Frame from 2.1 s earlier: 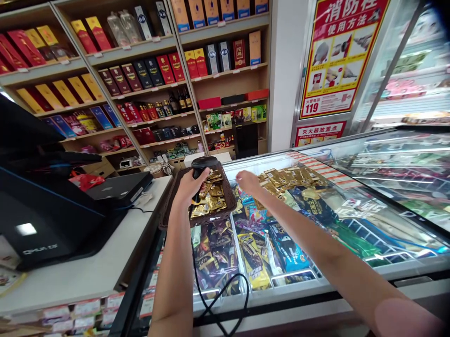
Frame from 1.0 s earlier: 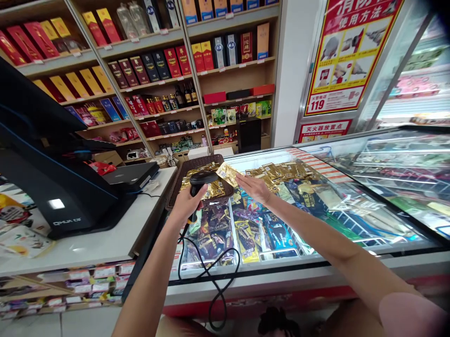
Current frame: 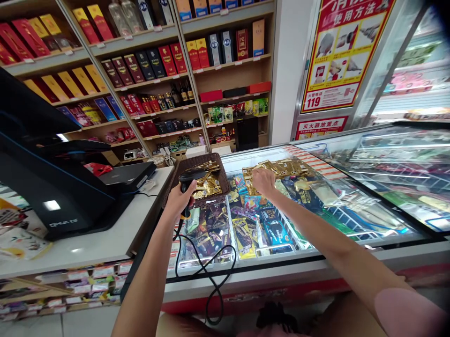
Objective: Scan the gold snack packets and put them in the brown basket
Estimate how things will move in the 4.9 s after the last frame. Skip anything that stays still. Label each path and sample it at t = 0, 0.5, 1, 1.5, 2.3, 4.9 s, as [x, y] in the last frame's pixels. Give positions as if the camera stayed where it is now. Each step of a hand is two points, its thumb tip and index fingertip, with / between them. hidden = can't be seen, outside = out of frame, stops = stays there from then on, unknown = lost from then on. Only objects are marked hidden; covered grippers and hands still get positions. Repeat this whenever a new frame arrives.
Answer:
black handheld barcode scanner: [189, 178] [176, 182] [184, 176] [191, 173] [223, 168] [188, 178]
gold snack packet: hidden [206, 186] [213, 172] [222, 171] [247, 168] hidden
left hand: [198, 180]/[194, 189] [184, 186]/[181, 195] [193, 180]/[186, 190] [200, 177]/[193, 186] [232, 174]/[223, 181] [197, 180]/[192, 187]
right hand: [256, 176]/[252, 177] [208, 193]/[208, 184] [213, 175]/[214, 173] [227, 169]/[225, 172] [250, 165]/[249, 168] [241, 166]/[240, 161]

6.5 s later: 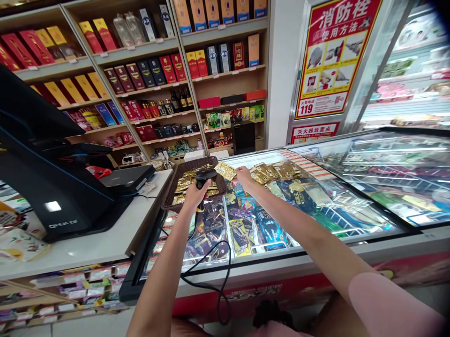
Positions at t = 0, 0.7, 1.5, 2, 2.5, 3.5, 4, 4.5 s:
black handheld barcode scanner: [204, 176] [205, 176] [204, 177] [199, 176] [191, 179] [163, 185] [178, 185] [186, 182]
gold snack packet: [225, 170] [226, 172] [242, 170] [267, 169] [291, 168] hidden hidden hidden
left hand: [212, 180]/[207, 186] [212, 181]/[207, 188] [212, 181]/[206, 189] [208, 181]/[201, 187] [200, 182]/[194, 189] [172, 190]/[169, 196] [186, 189]/[182, 193] [194, 187]/[188, 193]
right hand: [235, 171]/[236, 170] [236, 173]/[237, 171] [251, 172]/[251, 170] unknown

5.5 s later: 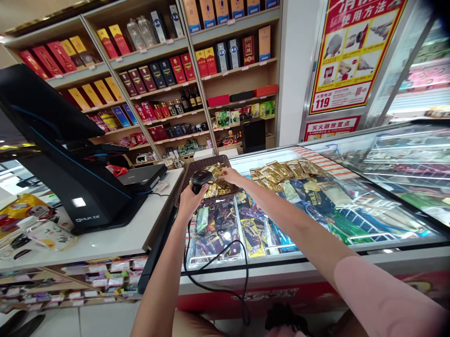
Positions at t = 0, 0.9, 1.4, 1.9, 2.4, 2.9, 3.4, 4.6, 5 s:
black handheld barcode scanner: [200, 178] [233, 173] [230, 176] [208, 180] [199, 185] [189, 190] [206, 185] [226, 176] [232, 174]
gold snack packet: [217, 173] [254, 170] [259, 172] hidden hidden hidden hidden hidden hidden
gold snack packet: hidden hidden hidden hidden hidden [212, 179] [236, 176] [251, 173] [253, 173]
left hand: [209, 185]/[203, 190] [240, 181]/[232, 189] [237, 182]/[229, 190] [216, 185]/[210, 194] unknown
right hand: [218, 180]/[221, 179] [257, 165]/[257, 170] [260, 166]/[260, 171] unknown

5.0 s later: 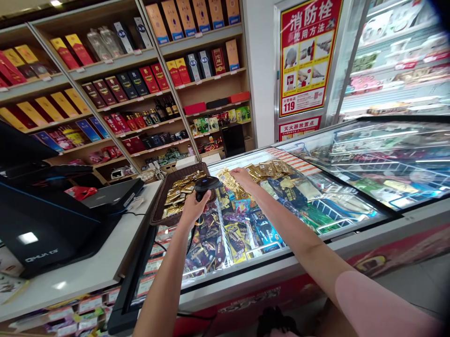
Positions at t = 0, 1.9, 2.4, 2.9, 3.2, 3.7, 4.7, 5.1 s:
black handheld barcode scanner: [205, 185] hidden [149, 215] [147, 213] [146, 213] [166, 206] [196, 200] [211, 195]
gold snack packet: hidden hidden hidden hidden [174, 192] [198, 182] [230, 188] [237, 188]
right hand: [230, 173]/[231, 176] [209, 182]/[208, 179] [176, 197]/[183, 195] [174, 200]/[172, 200] [182, 196]/[181, 199] [203, 195]/[204, 189] [224, 174]/[226, 178] [233, 175]/[235, 180]

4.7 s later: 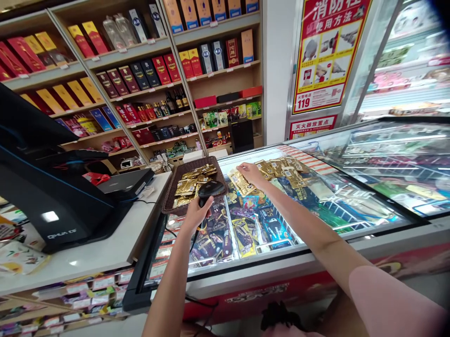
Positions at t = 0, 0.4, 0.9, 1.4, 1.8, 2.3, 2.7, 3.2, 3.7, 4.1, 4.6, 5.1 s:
black handheld barcode scanner: [209, 190] [224, 186] [225, 186] [219, 184] [202, 186] [174, 194] [176, 194] [180, 195] [192, 190] [201, 186] [218, 184] [223, 184]
gold snack packet: [241, 182] [248, 182] [256, 179] [282, 182] hidden hidden hidden hidden hidden hidden hidden hidden
gold snack packet: hidden hidden hidden hidden hidden hidden [200, 190] [202, 189] [215, 181] [228, 178] [244, 178] [245, 178]
left hand: [215, 196]/[210, 204] [231, 194]/[222, 201] [232, 194]/[224, 201] [226, 191]/[221, 199] [208, 191]/[205, 199] [180, 197]/[180, 206] unknown
right hand: [236, 166]/[238, 171] [245, 168]/[246, 174] [256, 167]/[256, 172] [280, 177]/[280, 175] [274, 173]/[273, 174] [214, 176]/[216, 178] [199, 195]/[205, 185] [200, 187]/[204, 185] [219, 181]/[219, 172] [235, 178]/[235, 173] [250, 178]/[252, 173] [252, 179]/[255, 175]

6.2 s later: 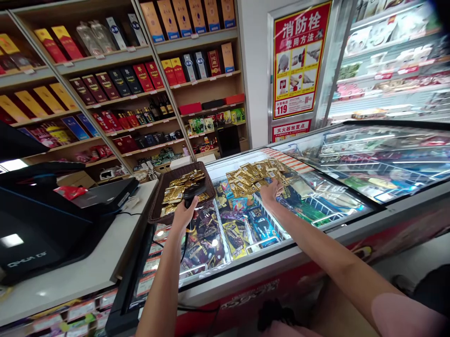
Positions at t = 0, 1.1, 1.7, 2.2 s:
black handheld barcode scanner: [192, 192] [160, 212] [174, 203] [201, 191]
gold snack packet: hidden [189, 203] [197, 183] [228, 180]
left hand: [200, 196]/[197, 205] [168, 213]/[168, 222] [183, 205]/[179, 216] [209, 194]/[204, 203]
right hand: [263, 187]/[268, 177] [193, 204]/[192, 197] [203, 182]/[203, 182] [233, 178]/[233, 178]

